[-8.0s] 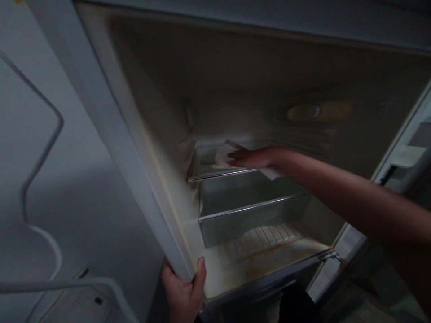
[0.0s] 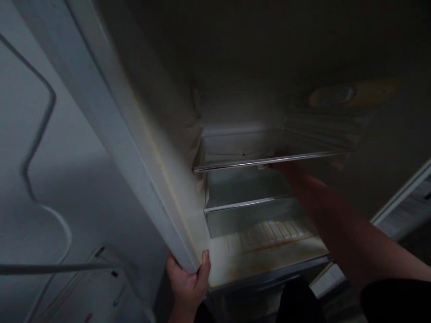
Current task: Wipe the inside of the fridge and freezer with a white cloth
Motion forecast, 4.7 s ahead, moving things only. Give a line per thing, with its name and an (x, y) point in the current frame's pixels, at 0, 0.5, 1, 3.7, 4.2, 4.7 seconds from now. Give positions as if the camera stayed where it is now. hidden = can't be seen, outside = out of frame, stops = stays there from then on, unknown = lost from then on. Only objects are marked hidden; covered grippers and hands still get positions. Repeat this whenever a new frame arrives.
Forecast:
white cloth: hidden (281, 145) hidden hidden (224, 190) (246, 189)

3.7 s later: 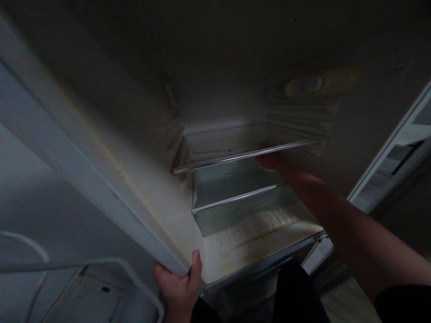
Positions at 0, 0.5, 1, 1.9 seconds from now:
white cloth: hidden (214, 189) (235, 185) (272, 180)

